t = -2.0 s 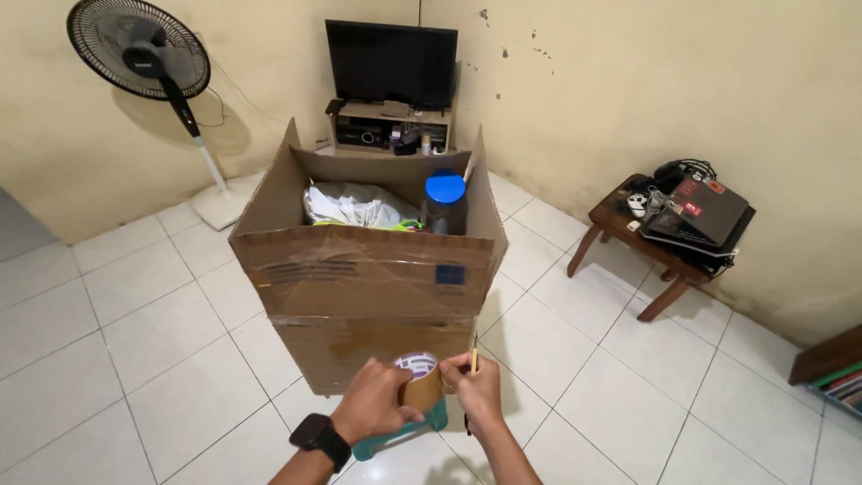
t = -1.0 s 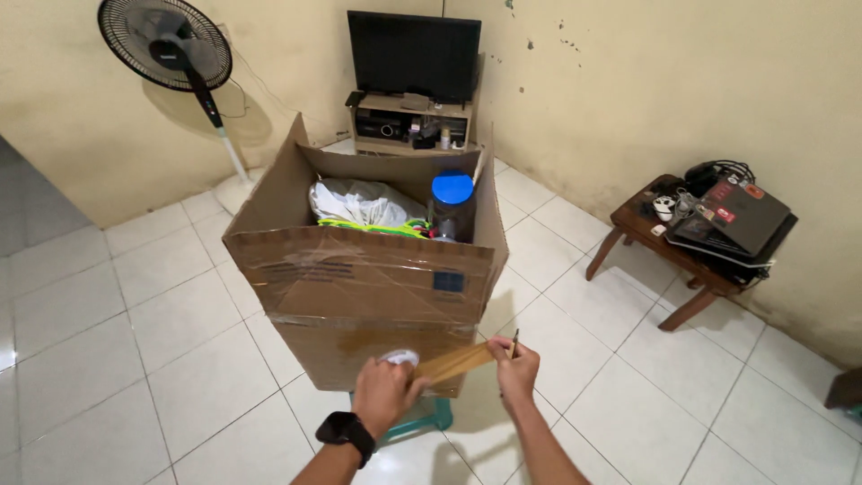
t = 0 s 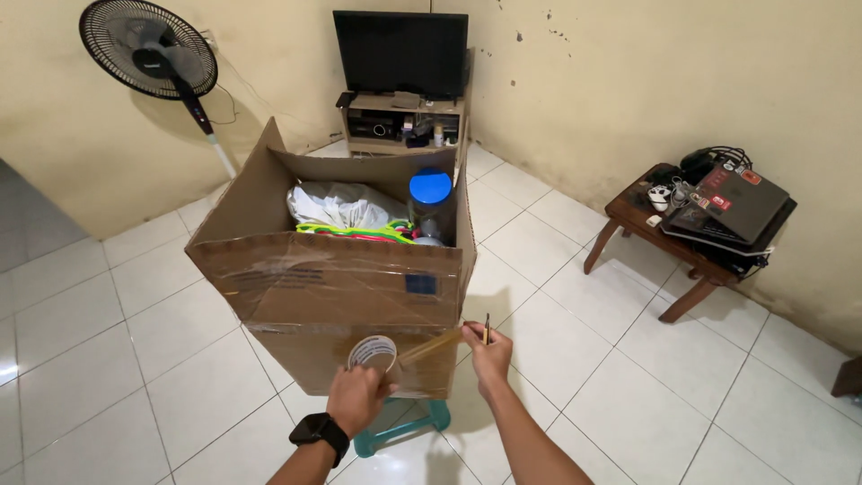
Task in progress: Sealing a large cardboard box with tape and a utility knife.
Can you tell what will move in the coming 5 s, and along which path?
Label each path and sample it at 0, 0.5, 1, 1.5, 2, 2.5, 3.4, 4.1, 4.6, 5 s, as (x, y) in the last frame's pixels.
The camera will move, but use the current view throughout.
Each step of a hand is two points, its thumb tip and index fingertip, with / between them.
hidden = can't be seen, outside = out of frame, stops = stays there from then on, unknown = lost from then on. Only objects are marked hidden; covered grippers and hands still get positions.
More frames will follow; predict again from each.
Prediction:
roll of brown packing tape: (373, 360) (372, 358) (375, 357) (375, 355) (376, 346) (377, 351) (352, 353) (224, 319) stops
yellow utility knife: (485, 338) (486, 336) (489, 341) (489, 335) (489, 323) (479, 331) (473, 356) (479, 353) (482, 359) (483, 361)
left hand: (395, 386)/(383, 386) (395, 385)/(383, 381) (394, 386)/(381, 389) (393, 382)/(380, 385) (395, 373)/(380, 373) (396, 378)/(382, 375) (358, 386)/(345, 369) (230, 344)/(213, 346) (233, 341)/(213, 342) (236, 338)/(216, 339)
right hand: (464, 328)/(465, 326) (464, 327)/(463, 324) (467, 331)/(466, 330) (467, 330)/(468, 329) (467, 321)/(468, 321) (466, 322)/(480, 304) (478, 322)/(473, 320) (493, 324)/(492, 321) (488, 327)/(493, 326) (486, 330)/(497, 329)

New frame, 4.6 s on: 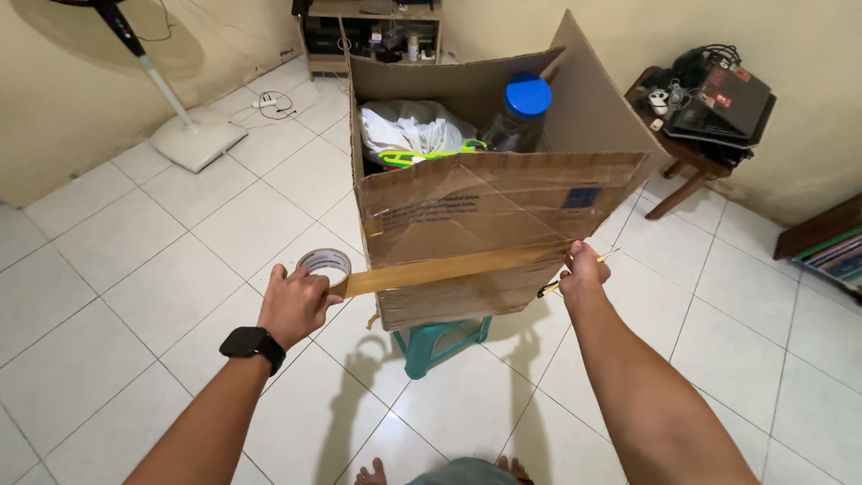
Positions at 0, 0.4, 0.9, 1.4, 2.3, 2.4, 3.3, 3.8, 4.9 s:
roll of brown packing tape: (323, 272) (324, 270) (330, 266) (350, 269) (354, 259) (355, 260) (345, 183) (362, 170) (369, 166)
yellow utility knife: (572, 275) (573, 276) (486, 282) (573, 268) (448, 301) (444, 307) (437, 345) (398, 313) (396, 304)
left hand: (339, 297)/(317, 301) (338, 293)/(317, 297) (342, 292)/(320, 296) (361, 297)/(340, 296) (351, 290)/(336, 282) (342, 289)/(332, 273) (316, 203)/(328, 181) (341, 174)/(360, 169) (342, 167)/(364, 166)
right hand: (577, 243)/(578, 242) (575, 247)/(582, 245) (502, 257)/(504, 258) (593, 256)/(599, 250) (469, 278)/(464, 276) (472, 285)/(464, 282) (480, 313)/(475, 320) (425, 301)/(445, 302) (423, 311)/(439, 319)

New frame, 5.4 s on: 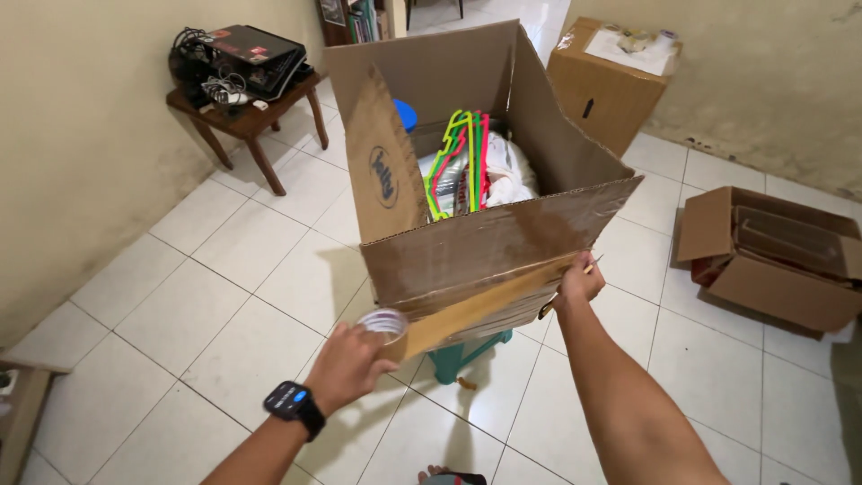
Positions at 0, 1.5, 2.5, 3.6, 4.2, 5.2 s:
roll of brown packing tape: (384, 333) (327, 320) (327, 312) (334, 299) (316, 269) (347, 141)
yellow utility knife: (567, 288) (539, 302) (541, 290) (423, 330) (431, 359) (367, 384)
left hand: (397, 368)/(387, 344) (338, 334)/(327, 338) (339, 330)/(325, 331) (315, 331)/(320, 314) (302, 303)/(305, 277) (336, 148)/(332, 140)
right hand: (584, 251)/(579, 248) (578, 259)/(555, 285) (565, 272)/(562, 271) (450, 300)/(445, 298) (474, 327)/(470, 324) (391, 381)/(399, 379)

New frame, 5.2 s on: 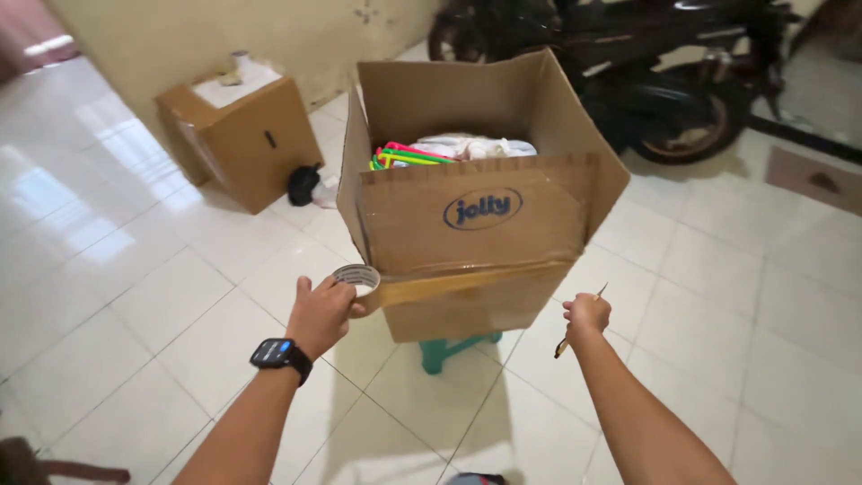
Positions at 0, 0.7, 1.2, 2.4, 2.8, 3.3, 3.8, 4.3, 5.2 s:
roll of brown packing tape: (357, 287) (344, 270) (336, 297) (398, 404) (398, 402) (364, 377) (336, 312) (337, 271) (339, 254)
yellow utility knife: (578, 325) (573, 308) (564, 302) (558, 282) (561, 285) (563, 316) (583, 317) (604, 335) (608, 333)
left hand: (356, 305)/(347, 305) (347, 282)/(336, 284) (339, 316)/(327, 317) (395, 437)/(394, 443) (392, 434)/(393, 435) (365, 400)/(357, 405) (340, 332)/(333, 333) (345, 286)/(335, 287) (336, 270)/(337, 266)
right hand: (583, 298)/(576, 296) (584, 284)/(571, 279) (549, 289)/(562, 282) (537, 279)/(553, 287) (552, 282)/(553, 294) (553, 280)/(545, 290) (574, 285)/(569, 285) (596, 303)/(591, 303) (610, 314)/(602, 303)

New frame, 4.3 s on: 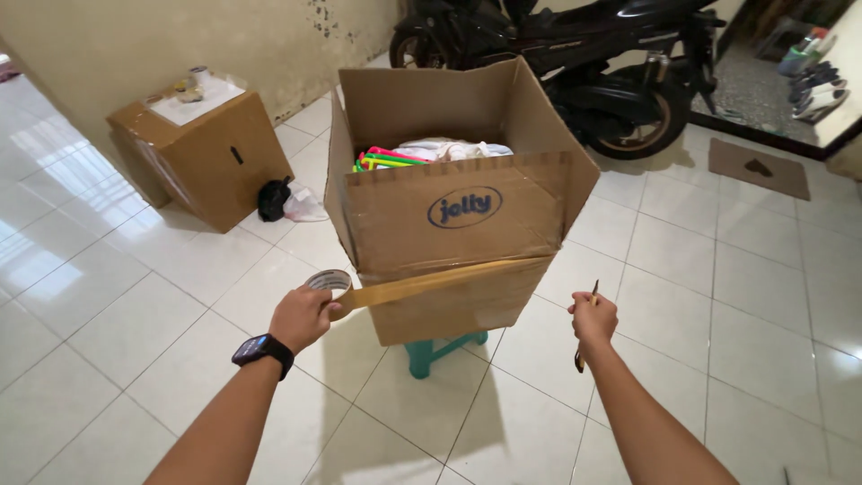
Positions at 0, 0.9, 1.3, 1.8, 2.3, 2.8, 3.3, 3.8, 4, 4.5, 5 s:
roll of brown packing tape: (330, 291) (328, 274) (323, 275) (319, 274) (324, 275) (334, 273) (343, 263) (346, 272) (341, 268) (345, 253) (353, 221)
yellow utility knife: (587, 326) (590, 324) (499, 301) (532, 282) (503, 290) (445, 302) (416, 287) (447, 295) (439, 302) (385, 316) (345, 319)
left hand: (339, 305)/(329, 306) (327, 290)/(327, 286) (318, 293)/(321, 286) (318, 289)/(316, 287) (321, 291)/(316, 290) (337, 298)/(325, 288) (329, 293)/(332, 272) (316, 292)/(328, 277) (311, 286)/(321, 278) (319, 273)/(335, 267) (336, 228)/(339, 228)
right hand: (577, 297)/(572, 298) (591, 306)/(582, 297) (501, 271)/(494, 266) (538, 254)/(541, 254) (510, 257)/(511, 264) (461, 269)/(460, 272) (459, 264)/(433, 271) (461, 288)/(450, 296) (462, 298)/(451, 307) (404, 300)/(417, 292) (357, 313)/(373, 304)

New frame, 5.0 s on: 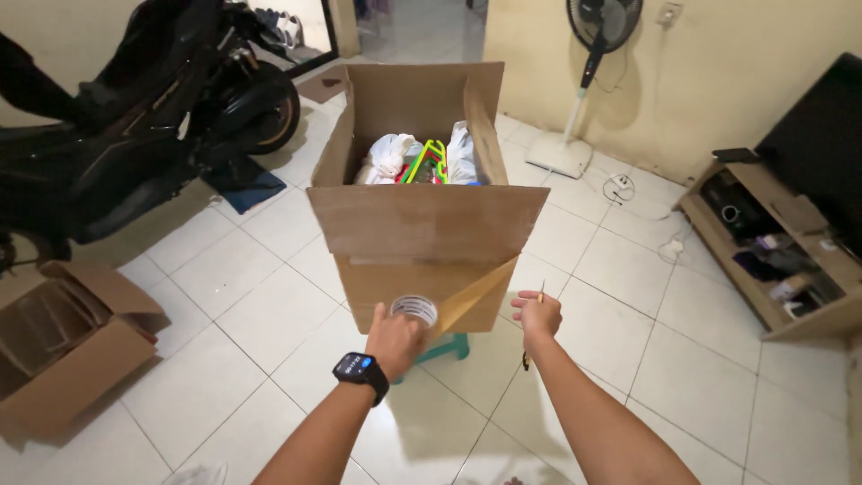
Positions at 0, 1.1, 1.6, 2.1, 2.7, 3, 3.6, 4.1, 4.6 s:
roll of brown packing tape: (414, 318) (303, 291) (304, 277) (332, 268) (328, 273) (321, 271) (262, 270) (236, 273) (263, 300)
yellow utility knife: (533, 325) (514, 342) (447, 358) (356, 305) (349, 301) (343, 299) (324, 339) (320, 316) hidden
left hand: (417, 341)/(412, 342) (288, 314)/(281, 314) (309, 303)/(295, 296) (334, 292)/(342, 253) (331, 289)/(349, 267) (323, 283)/(332, 271) (271, 280)/(278, 276) (223, 240)/(252, 247) (262, 264)/(288, 277)
right hand: (534, 307)/(521, 297) (522, 321)/(511, 313) (464, 311)/(457, 321) (351, 310)/(356, 313) (343, 308)/(350, 315) (338, 305)/(344, 312) (323, 347)/(329, 344) (330, 330)/(329, 322) (376, 319)/(366, 298)

